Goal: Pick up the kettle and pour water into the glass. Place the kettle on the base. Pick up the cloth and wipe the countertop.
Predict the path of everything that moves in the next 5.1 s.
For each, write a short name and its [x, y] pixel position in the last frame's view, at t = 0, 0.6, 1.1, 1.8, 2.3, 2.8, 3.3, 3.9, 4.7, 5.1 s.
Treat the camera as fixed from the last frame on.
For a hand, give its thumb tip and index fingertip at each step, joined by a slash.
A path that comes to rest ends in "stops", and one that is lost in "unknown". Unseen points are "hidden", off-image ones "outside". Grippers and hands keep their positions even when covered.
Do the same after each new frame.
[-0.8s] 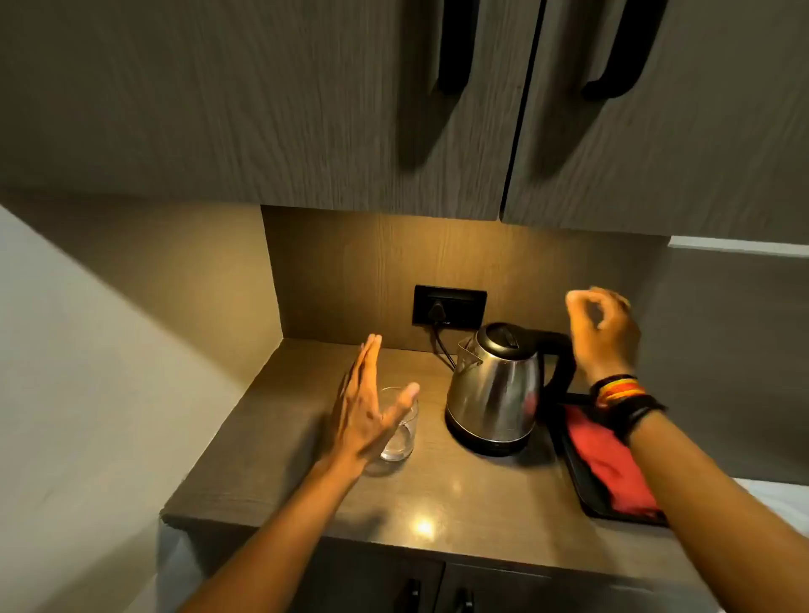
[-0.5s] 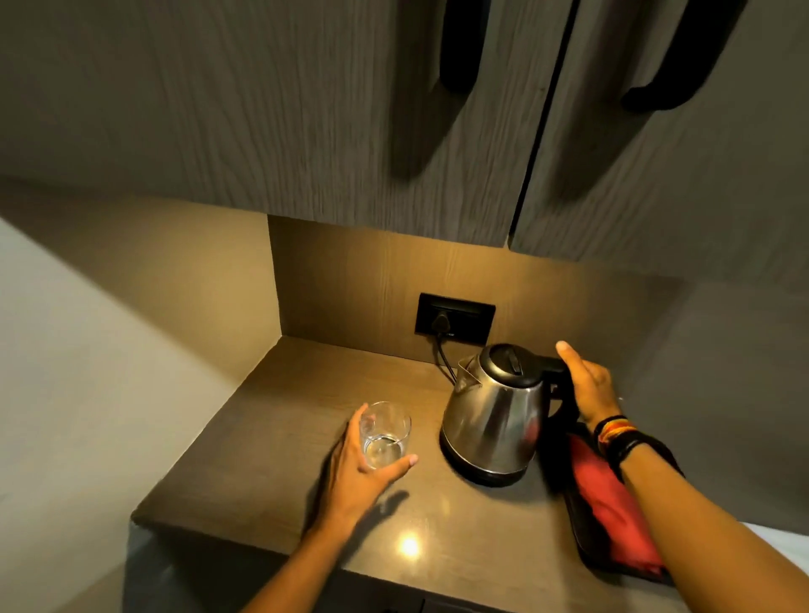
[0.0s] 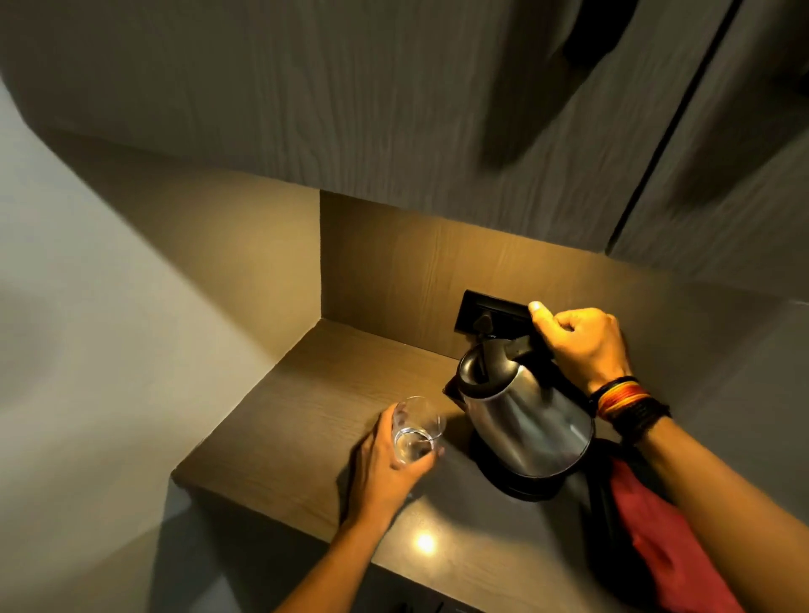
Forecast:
stainless steel electric kettle: [523, 411] [529, 412] [535, 402] [531, 400] [528, 426] [537, 414] [541, 422] stops
clear drinking glass: [416, 431] [413, 434] [414, 433] [414, 434] [414, 431] [418, 430] [418, 430] [418, 430] [354, 397] [329, 382]
red cloth: [670, 546] [670, 546] [670, 546] [670, 546] [670, 546] [670, 546] [670, 546] [686, 536] [453, 508] [396, 400]
left hand: [444, 450]/[398, 402] [444, 449]/[398, 400] [445, 447]/[400, 400] [446, 448]/[399, 402] [443, 450]/[394, 401] [444, 450]/[396, 406] [444, 452]/[399, 408] [442, 453]/[400, 405] [384, 419]/[348, 377] [360, 410]/[322, 364]
right hand: [534, 306]/[574, 352] [495, 301]/[542, 339] [483, 297]/[532, 317] [483, 299]/[537, 322] [589, 326]/[607, 378] [635, 358]/[620, 383] [639, 363]/[618, 399] [632, 539]/[655, 504] [418, 491]/[431, 456] [365, 392]/[382, 369]

